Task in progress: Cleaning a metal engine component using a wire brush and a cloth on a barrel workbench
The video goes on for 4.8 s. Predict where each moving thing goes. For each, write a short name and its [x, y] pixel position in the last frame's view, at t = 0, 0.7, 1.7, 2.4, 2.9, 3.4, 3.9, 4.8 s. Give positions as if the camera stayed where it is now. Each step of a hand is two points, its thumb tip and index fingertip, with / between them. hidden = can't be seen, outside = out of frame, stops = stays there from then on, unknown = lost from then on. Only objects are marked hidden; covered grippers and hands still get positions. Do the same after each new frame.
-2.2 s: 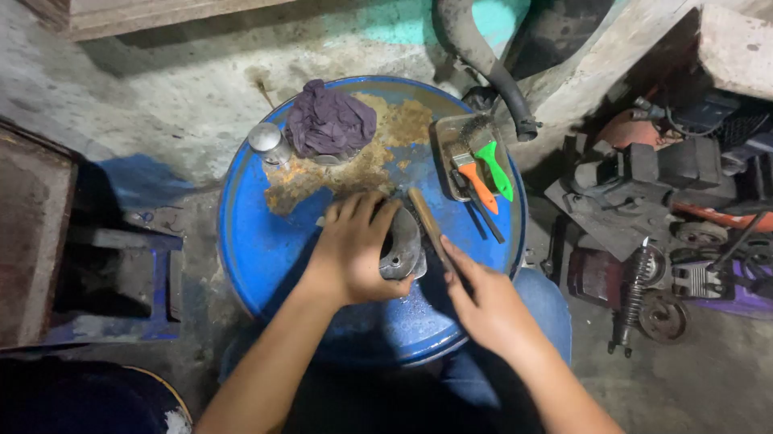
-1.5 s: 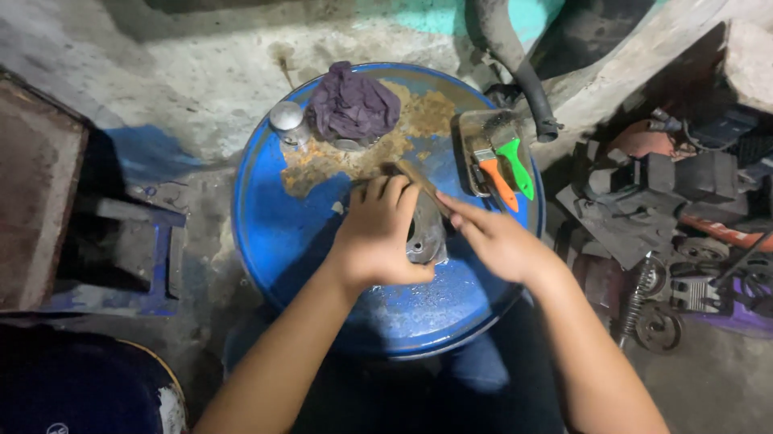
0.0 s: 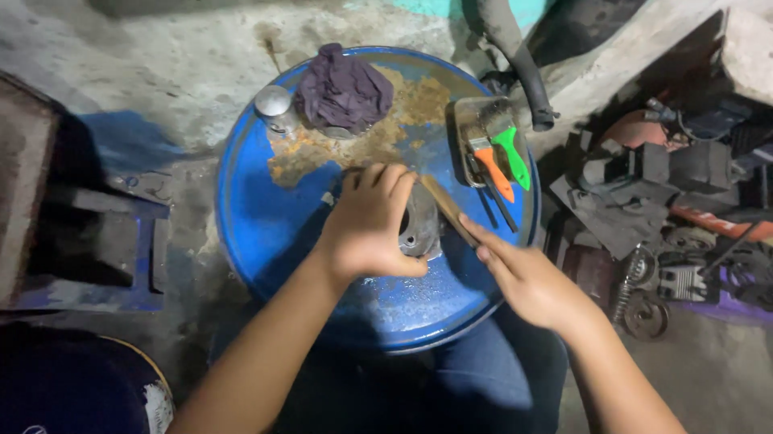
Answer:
wooden-handled wire brush: [460, 222] [467, 233] [427, 181] [437, 193] [422, 177] [432, 189] [463, 231] [426, 179]
right hand: [483, 252]/[462, 227] [487, 263]/[463, 233] [445, 201]/[424, 180] [454, 219]/[432, 190] [440, 197]/[422, 176] [447, 211]/[430, 189] [483, 265]/[465, 237] [443, 208]/[431, 182]

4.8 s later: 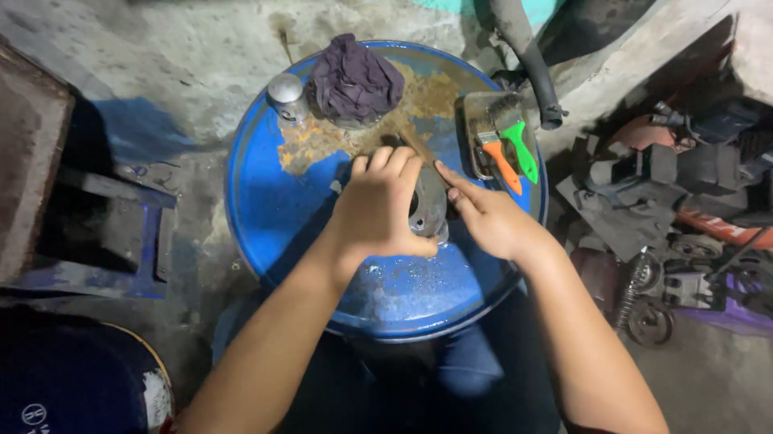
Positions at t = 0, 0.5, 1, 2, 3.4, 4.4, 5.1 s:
wooden-handled wire brush: [432, 165] [456, 200] [473, 229] [455, 194] [459, 199] [437, 169] [440, 173]
right hand: [449, 193]/[437, 169] [466, 223]/[448, 191] [496, 271]/[480, 240] [468, 216]/[448, 185] [476, 224]/[459, 197] [448, 199]/[433, 170] [455, 202]/[439, 174]

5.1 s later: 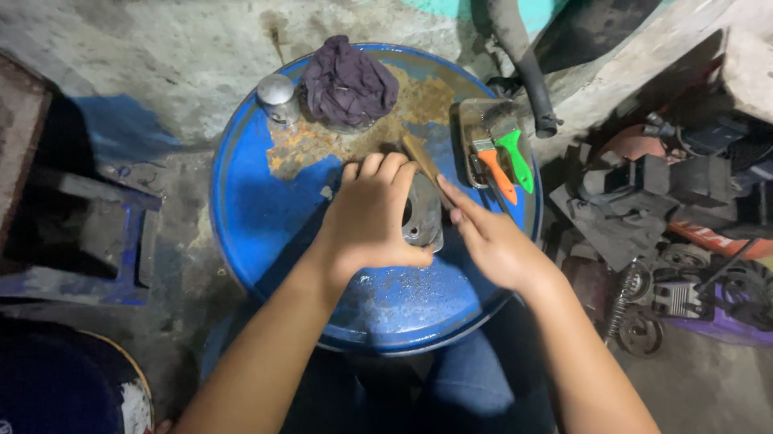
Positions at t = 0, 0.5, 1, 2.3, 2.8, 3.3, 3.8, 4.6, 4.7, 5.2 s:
wooden-handled wire brush: [437, 181] [436, 184] [457, 214] [467, 230] [449, 202] [428, 172] [453, 208] [427, 172] [427, 172] [443, 195]
right hand: [452, 211]/[437, 182] [450, 210]/[436, 182] [473, 244]/[456, 214] [492, 268]/[474, 229] [467, 232]/[448, 200] [444, 200]/[428, 173] [467, 240]/[453, 205] [443, 200]/[423, 170] [441, 198]/[424, 172] [455, 225]/[438, 193]

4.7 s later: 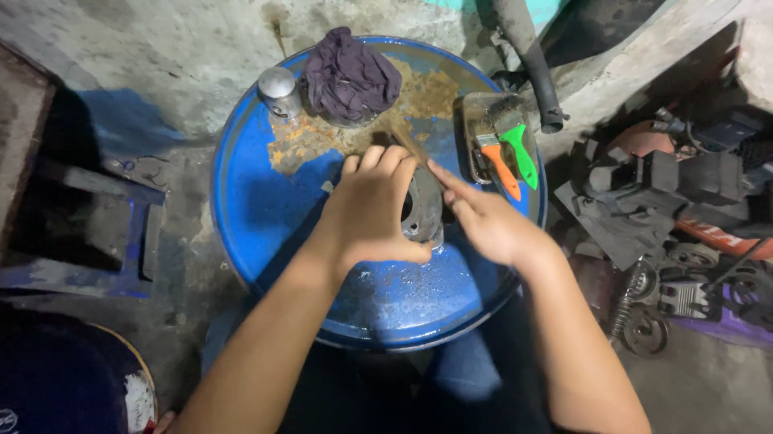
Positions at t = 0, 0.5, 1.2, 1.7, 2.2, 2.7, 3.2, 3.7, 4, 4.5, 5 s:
wooden-handled wire brush: [429, 166] [444, 190] [436, 179] [466, 230] [453, 211] [427, 169] [498, 269] [489, 278] [483, 271] [475, 267] [472, 245]
left hand: [427, 247]/[414, 166] [431, 242]/[416, 167] [423, 245]/[413, 165] [427, 255]/[416, 171] [430, 242]/[415, 166] [428, 243]/[415, 168] [420, 253]/[421, 170] [410, 269]/[429, 180] [413, 262]/[426, 179] [416, 262]/[426, 176] [420, 260]/[421, 174]
right hand: [443, 193]/[426, 166] [456, 221]/[440, 188] [452, 208]/[432, 176] [485, 271]/[470, 228] [470, 250]/[452, 211] [441, 197]/[426, 167] [512, 308]/[504, 262] [507, 300]/[492, 302] [502, 295]/[479, 299] [489, 281]/[462, 265] [476, 259]/[468, 245]

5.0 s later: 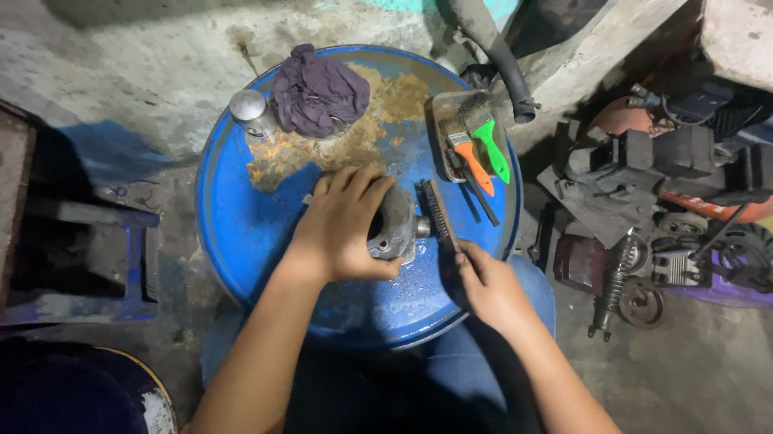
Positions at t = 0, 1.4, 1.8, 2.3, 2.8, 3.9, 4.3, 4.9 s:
small thin black brush: [478, 194] [480, 193] [433, 226] [436, 212] [432, 226] [418, 204] [428, 226] [433, 239]
right hand: [455, 257]/[448, 244] [494, 219]/[488, 200] [449, 250]/[436, 230] [457, 233]/[435, 204] [454, 254]/[435, 223] [432, 226]/[418, 201] [443, 244]/[421, 219] [438, 254]/[421, 226]

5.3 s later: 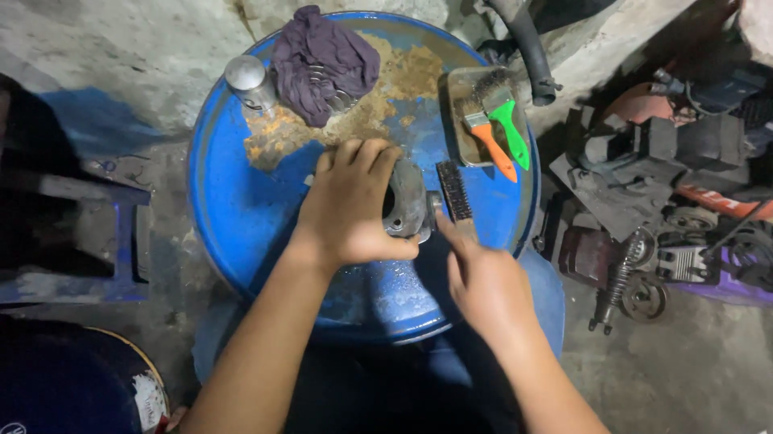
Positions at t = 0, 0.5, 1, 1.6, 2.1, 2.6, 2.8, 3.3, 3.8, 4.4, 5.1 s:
small thin black brush: [443, 225] [436, 203] [439, 214] [461, 213] [438, 226] [437, 219] [435, 229] [428, 232] [441, 205] [424, 231] [457, 223]
left hand: [415, 243]/[397, 157] [420, 234]/[390, 152] [425, 227]/[386, 150] [414, 206]/[389, 152] [410, 214]/[401, 157] [407, 209]/[403, 157] [407, 209]/[402, 157] [408, 213]/[403, 156] [408, 212]/[403, 157] [405, 207]/[401, 156] [407, 199]/[401, 154]
right hand: [455, 259]/[438, 222] [447, 233]/[436, 196] [441, 250]/[432, 205] [483, 238]/[468, 208] [433, 233]/[457, 244] [428, 212]/[451, 222] [429, 218]/[453, 228] [426, 223]/[448, 228] [443, 196]/[464, 203] [411, 238]/[433, 243] [460, 231]/[465, 234]

